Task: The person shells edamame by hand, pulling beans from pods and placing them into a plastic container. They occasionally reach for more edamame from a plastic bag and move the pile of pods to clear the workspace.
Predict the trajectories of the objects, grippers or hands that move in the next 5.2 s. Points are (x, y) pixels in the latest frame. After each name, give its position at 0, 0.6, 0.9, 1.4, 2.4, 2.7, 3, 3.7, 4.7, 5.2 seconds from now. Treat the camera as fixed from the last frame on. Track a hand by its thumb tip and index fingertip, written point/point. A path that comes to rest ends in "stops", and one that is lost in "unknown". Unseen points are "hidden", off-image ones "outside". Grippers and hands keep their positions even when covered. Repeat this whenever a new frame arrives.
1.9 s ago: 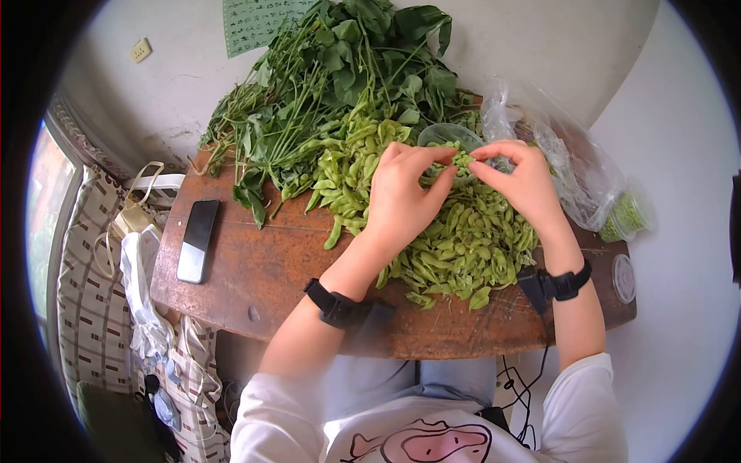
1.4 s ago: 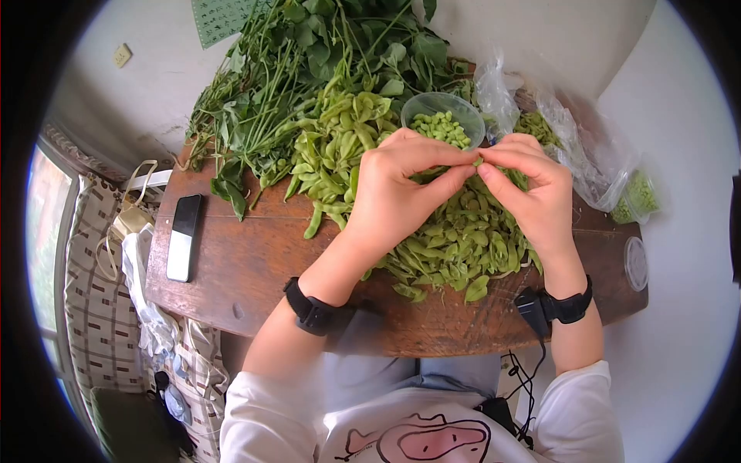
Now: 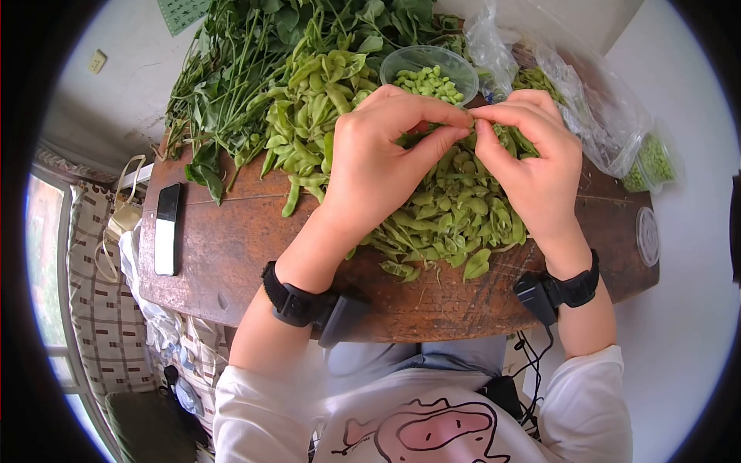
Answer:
shelled green edamame bean: (472, 124) (454, 112) (461, 115) (461, 115) (463, 119) (463, 118) (461, 116) hidden hidden hidden
left hand: (455, 134)/(456, 118) (440, 120)/(436, 77) (442, 119)/(450, 78) (444, 121)/(447, 67) (445, 127)/(451, 62) (445, 125)/(456, 63) (446, 124)/(453, 63) (403, 104)/(411, 91) (364, 98)/(383, 80) (357, 91)/(369, 73)
right hand: (481, 129)/(484, 113) (482, 127)/(482, 112) (475, 129)/(481, 116) (476, 129)/(481, 113) (473, 131)/(481, 116) (472, 130)/(484, 120) (470, 133)/(480, 124) (463, 139)/(475, 123) (471, 130)/(487, 121) (433, 76)/(435, 67)

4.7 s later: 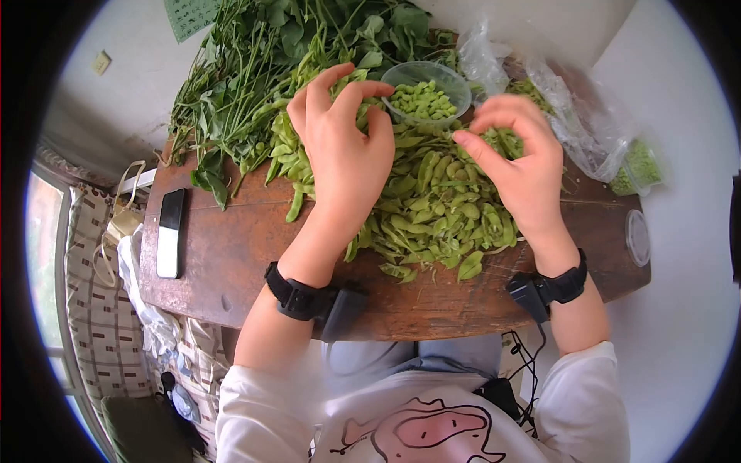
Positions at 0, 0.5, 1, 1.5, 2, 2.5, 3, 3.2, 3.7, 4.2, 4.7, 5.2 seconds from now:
shelled green edamame bean: hidden hidden hidden (449, 97) (462, 125) (464, 132) (466, 134) (460, 125) (462, 126) (466, 131) (461, 122) (459, 123)
left hand: (366, 111)/(383, 95) (359, 105)/(371, 89) (364, 107)/(370, 84) (397, 106)/(395, 86) (452, 140)/(448, 122) (447, 146)/(448, 129) (447, 144)/(454, 124) (444, 139)/(449, 117) (448, 136)/(451, 114) (455, 137)/(458, 120) (448, 129)/(449, 113) (453, 127)/(457, 115)
right hand: (463, 141)/(478, 132) (428, 91)/(430, 82) (439, 106)/(432, 97) (459, 91)/(447, 86) (477, 124)/(467, 114) (474, 134)/(471, 119) (477, 136)/(475, 119) (483, 130)/(480, 113) (472, 133)/(474, 118) (475, 134)/(481, 125) (473, 129)/(472, 115) (466, 133)/(472, 120)

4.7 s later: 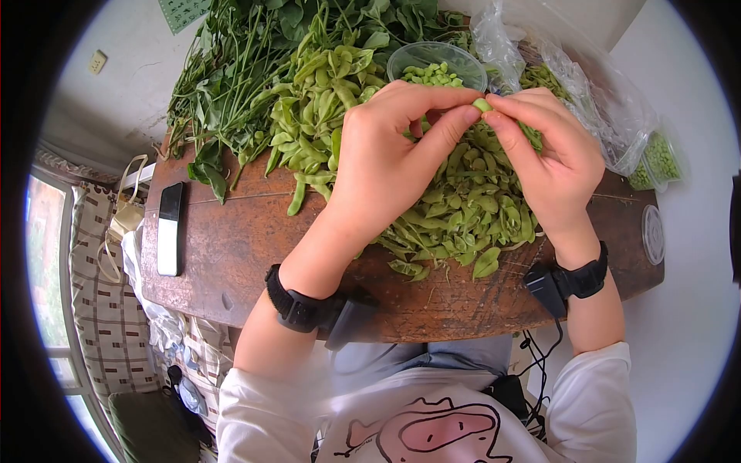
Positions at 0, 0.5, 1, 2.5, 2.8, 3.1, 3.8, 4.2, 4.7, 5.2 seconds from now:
shelled green edamame bean: (482, 105) (478, 107) (484, 111) (479, 118) (484, 123) (486, 123) (402, 68) hidden hidden hidden
left hand: (467, 114)/(467, 95) (473, 112)/(476, 99) (479, 126)/(476, 99) (467, 132)/(480, 90) (466, 126)/(470, 107) (467, 125)/(479, 105) (404, 72)/(390, 55) (429, 83)/(421, 70) (417, 80)/(416, 74) (469, 69)/(464, 55)
right hand: (494, 114)/(494, 98) (487, 118)/(493, 104) (497, 119)/(500, 98) (492, 122)/(501, 115) (493, 123)/(503, 117) (494, 121)/(505, 115) (524, 107)/(525, 86) (528, 114)/(520, 107) (553, 73)/(552, 76) (535, 83)/(531, 87)

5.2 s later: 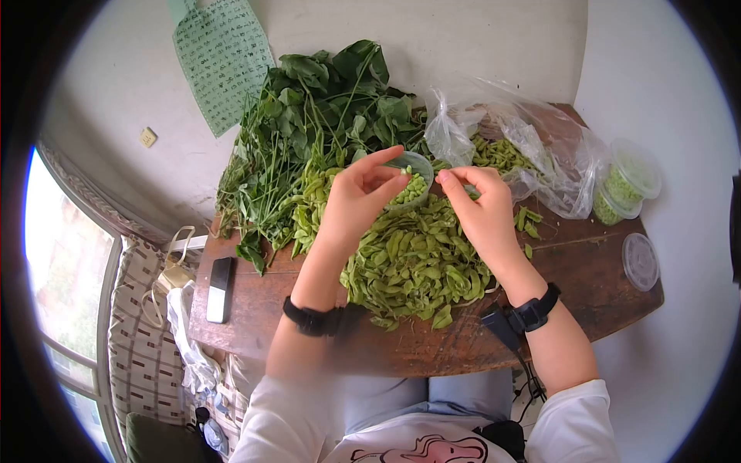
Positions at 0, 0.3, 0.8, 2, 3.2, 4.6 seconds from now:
shelled green edamame bean: (405, 172) (409, 195) hidden (411, 208) (420, 210) (411, 215)
left hand: (400, 180)/(401, 168) (393, 198)/(396, 183) (363, 189)/(380, 222) (403, 223)/(400, 204) (409, 217)/(412, 202) (401, 221)/(414, 199)
right hand: (443, 178)/(447, 180) (424, 194)/(425, 190) (423, 246)/(423, 243) (417, 205)/(415, 203) (421, 210)/(422, 200) (417, 217)/(415, 210)

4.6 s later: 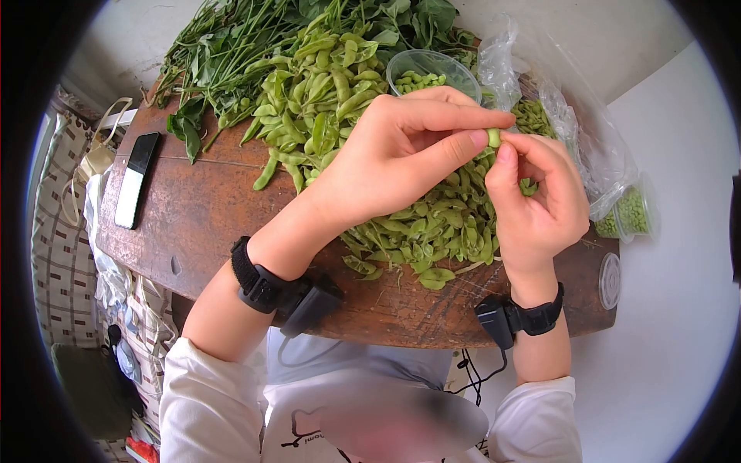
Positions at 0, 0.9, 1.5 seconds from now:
left hand: (479, 140)/(505, 120) (478, 138)/(474, 73) (481, 139)/(463, 65)
right hand: (494, 144)/(505, 136) (486, 143)/(492, 121) (489, 145)/(496, 127)

